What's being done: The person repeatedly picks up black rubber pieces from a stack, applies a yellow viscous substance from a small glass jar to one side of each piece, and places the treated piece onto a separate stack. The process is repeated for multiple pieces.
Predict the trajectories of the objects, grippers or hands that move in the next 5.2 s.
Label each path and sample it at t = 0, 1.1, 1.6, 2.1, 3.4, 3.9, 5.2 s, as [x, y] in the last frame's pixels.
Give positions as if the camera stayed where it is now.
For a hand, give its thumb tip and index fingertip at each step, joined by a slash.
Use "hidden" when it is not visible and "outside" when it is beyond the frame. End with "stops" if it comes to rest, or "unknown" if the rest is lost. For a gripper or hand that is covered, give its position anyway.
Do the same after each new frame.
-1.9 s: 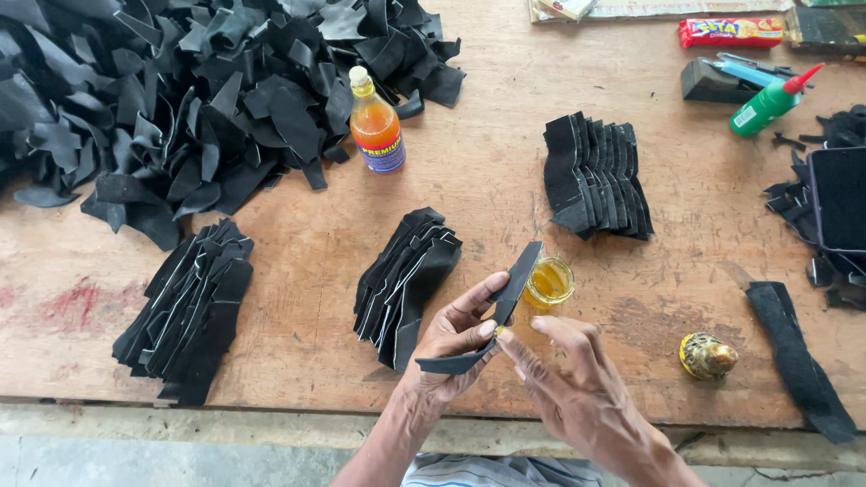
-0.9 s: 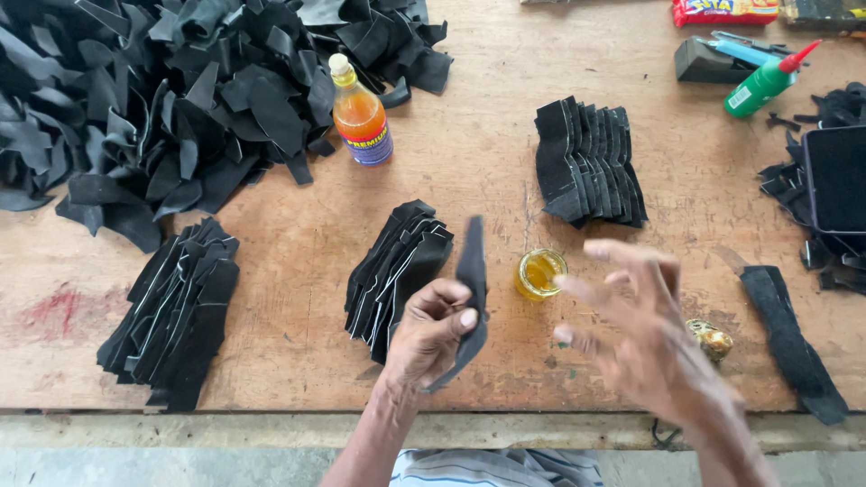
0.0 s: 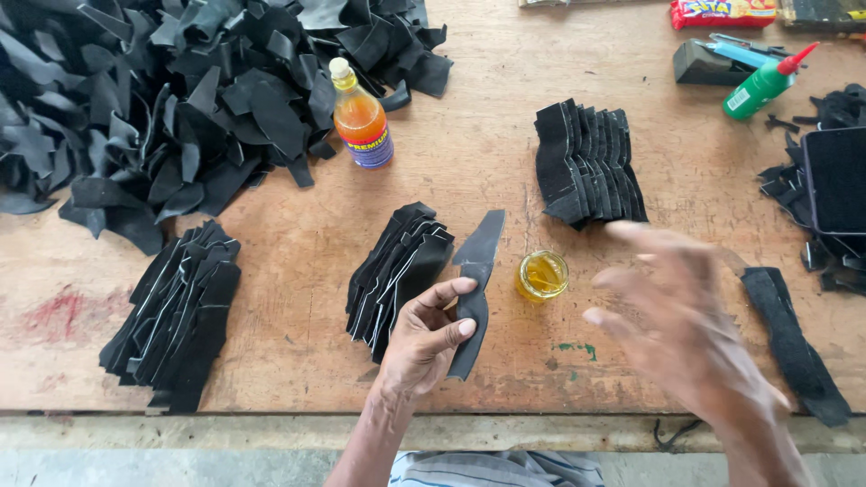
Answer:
black rubber strip: [474, 289] [486, 273] [487, 267] [492, 268] [493, 269] [512, 302] [545, 157]
left hand: [472, 327]/[471, 286] [483, 342]/[483, 258] [486, 330]/[482, 250] [486, 340]/[488, 258] [483, 335]/[491, 254] [483, 371]/[509, 286] [541, 142]/[539, 115]
right hand: [593, 322]/[599, 293] [510, 403]/[502, 319] [509, 388]/[501, 338] [510, 368]/[499, 319] [492, 430]/[476, 376] [532, 319]/[529, 263] [566, 241]/[596, 186]

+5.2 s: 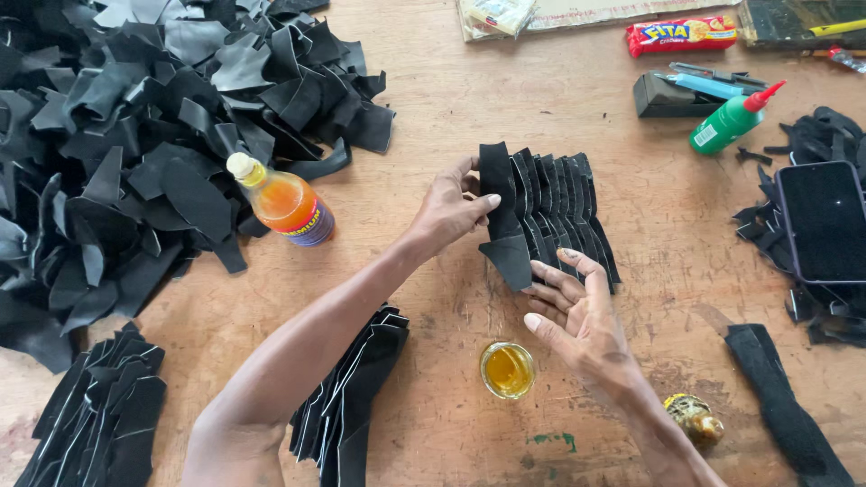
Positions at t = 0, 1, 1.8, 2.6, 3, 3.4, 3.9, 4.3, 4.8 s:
black rubber strip: [363, 399] [373, 407] [392, 455] outside outside outside outside outside outside
left hand: [498, 198]/[493, 166] [386, 372]/[374, 343] [389, 422]/[397, 388] [450, 450]/[462, 388] [446, 463]/[455, 380] [447, 477]/[456, 374] [446, 478]/[450, 361] [446, 476]/[454, 360] outside/[462, 374]
right hand: [532, 318]/[560, 251] [551, 450]/[529, 375] [540, 424]/[521, 374] outside/[491, 404] outside/[482, 419] outside/[468, 466] [514, 481]/[467, 470] [516, 448]/[484, 428] [502, 452]/[488, 423]

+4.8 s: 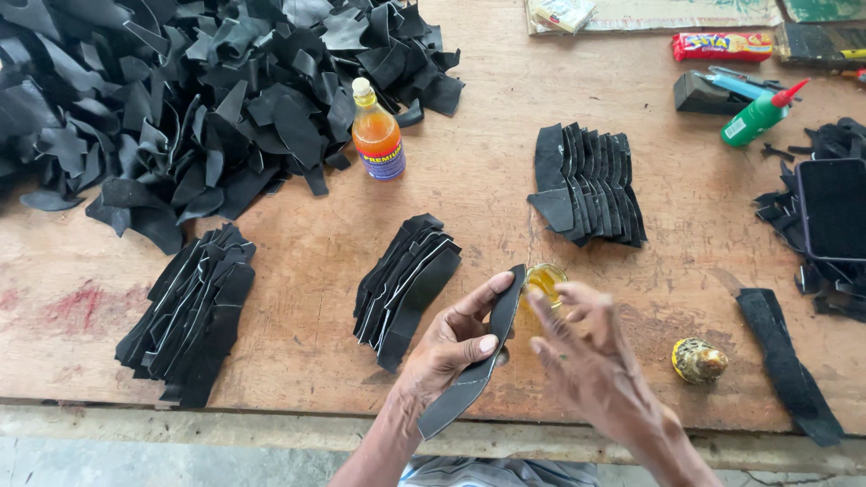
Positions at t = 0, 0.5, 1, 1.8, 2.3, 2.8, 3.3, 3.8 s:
black rubber strip: [483, 363] [485, 377] [481, 346] [479, 320] [489, 301] [494, 296] [494, 282] [490, 274]
left hand: [495, 348]/[508, 281] [498, 364]/[516, 295] [491, 332]/[495, 268] [474, 327]/[473, 303] [478, 332]/[483, 290] [485, 342]/[490, 280] [489, 338]/[489, 263] [487, 324]/[483, 257]
right hand: [533, 352]/[532, 303] [539, 339]/[541, 277] [502, 407]/[495, 342] [547, 336]/[541, 293] [584, 374]/[600, 307] [514, 405]/[504, 350] [508, 396]/[507, 327] [518, 381]/[502, 341]

